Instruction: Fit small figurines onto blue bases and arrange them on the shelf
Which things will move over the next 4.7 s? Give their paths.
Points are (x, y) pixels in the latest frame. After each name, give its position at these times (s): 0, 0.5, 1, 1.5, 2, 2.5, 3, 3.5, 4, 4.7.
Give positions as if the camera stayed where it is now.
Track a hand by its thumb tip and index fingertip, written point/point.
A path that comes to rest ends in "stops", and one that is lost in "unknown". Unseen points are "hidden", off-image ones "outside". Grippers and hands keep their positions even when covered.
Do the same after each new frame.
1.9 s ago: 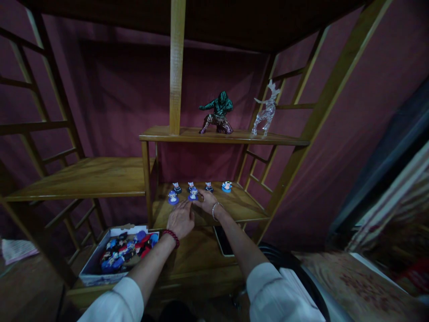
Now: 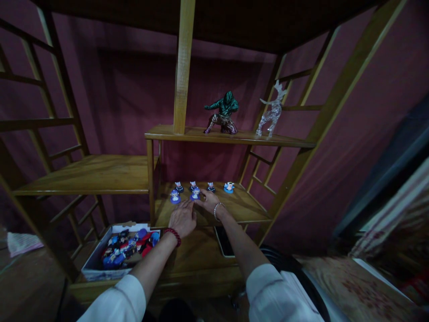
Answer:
left hand: (194, 213)/(195, 202) (194, 213)/(195, 202) (194, 213)/(195, 202) (194, 213)/(195, 203) (193, 213)/(196, 203) (193, 213)/(196, 204) (192, 213)/(195, 203) (191, 213)/(195, 206) (189, 220)/(194, 215) (185, 255)/(193, 229)
right hand: (195, 200)/(195, 194) (195, 200)/(195, 194) (195, 201)/(195, 194) (195, 202)/(195, 194) (195, 202)/(195, 194) (195, 202)/(195, 194) (195, 203)/(195, 194) (197, 205)/(197, 193) (205, 203)/(203, 197) (196, 228)/(192, 223)

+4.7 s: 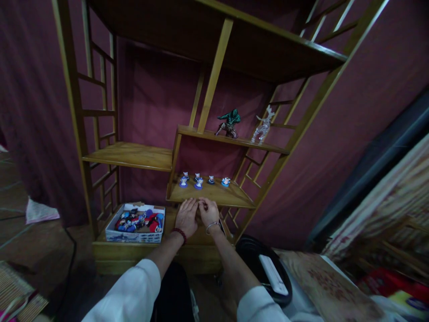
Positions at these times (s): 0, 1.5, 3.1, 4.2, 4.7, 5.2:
left hand: (193, 219)/(200, 203) (155, 232)/(160, 228) (135, 231)/(133, 233) (133, 230)/(137, 229) stops
right hand: (202, 203)/(199, 200) (161, 229)/(155, 227) (152, 233)/(149, 231) unknown

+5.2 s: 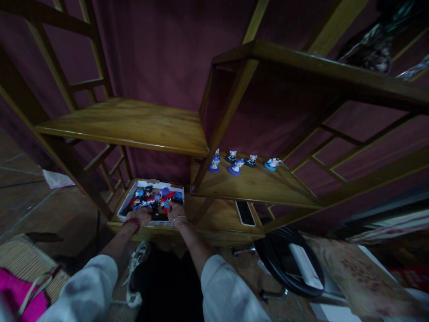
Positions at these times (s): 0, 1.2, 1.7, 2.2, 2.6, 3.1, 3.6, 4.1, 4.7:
left hand: (149, 216)/(154, 214) (148, 214)/(152, 215) (147, 210)/(152, 208) (138, 208)/(142, 207) (143, 208)/(146, 207) (144, 209)/(147, 205) (145, 208)/(147, 207) (148, 211)/(152, 203) (148, 211)/(149, 207)
right hand: (170, 208)/(166, 205) (166, 213)/(162, 213) stops

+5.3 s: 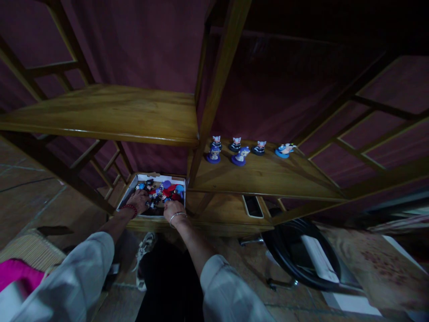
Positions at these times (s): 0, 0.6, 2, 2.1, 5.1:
small white and purple figurine: hidden hidden (158, 199) (159, 200) (172, 201)
left hand: (148, 206)/(150, 203) (149, 205)/(151, 201) (152, 201)/(158, 197) (154, 201)/(161, 196) unknown
right hand: (167, 209)/(165, 208) (167, 209)/(165, 208) (169, 204)/(164, 199) (169, 204)/(165, 199) (171, 205)/(171, 197)

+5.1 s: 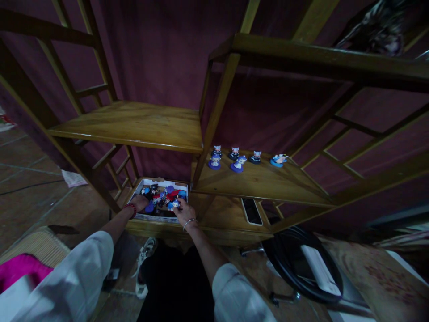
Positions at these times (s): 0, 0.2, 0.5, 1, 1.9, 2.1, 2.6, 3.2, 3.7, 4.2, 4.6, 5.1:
small white and purple figurine: (176, 204) (175, 204) (174, 204) (175, 207) (184, 218) (190, 222) (204, 227) (211, 228) stops
round blue base: hidden (150, 205) (155, 204) (165, 213) (175, 228) (180, 233) (192, 240) (198, 242) (201, 241) (203, 238) (203, 239) (203, 243)
right hand: (175, 207)/(175, 200) (175, 208)/(175, 201) (173, 207)/(173, 199) (173, 210)/(174, 202) (180, 222)/(184, 211) (186, 227)/(189, 215) (203, 236)/(205, 219) (208, 237)/(211, 220) stops

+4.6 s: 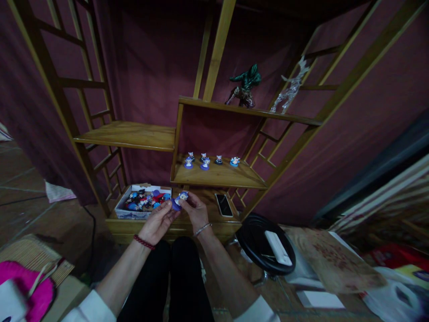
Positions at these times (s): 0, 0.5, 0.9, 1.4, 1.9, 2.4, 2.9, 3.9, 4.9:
small white and purple figurine: (183, 196) (182, 197) (183, 197) (185, 198) (189, 199) (190, 200) (189, 201) (193, 203) (196, 203)
round blue base: (176, 205) (176, 206) (178, 207) (179, 207) (183, 210) (184, 210) (185, 212) (191, 213) (192, 211)
left hand: (172, 204)/(173, 201) (173, 203)/(174, 202) (174, 204)/(176, 202) (175, 206)/(176, 202) (179, 208)/(180, 204) (181, 209)/(181, 204) (182, 210)/(182, 208) (186, 210)/(187, 208) (188, 210)/(189, 206)
right hand: (181, 201)/(183, 192) (180, 201)/(182, 193) (181, 204)/(182, 194) (182, 205)/(182, 192) (185, 205)/(186, 196) (186, 205)/(188, 197) (186, 208)/(186, 197) (191, 209)/(190, 198) (194, 208)/(194, 197)

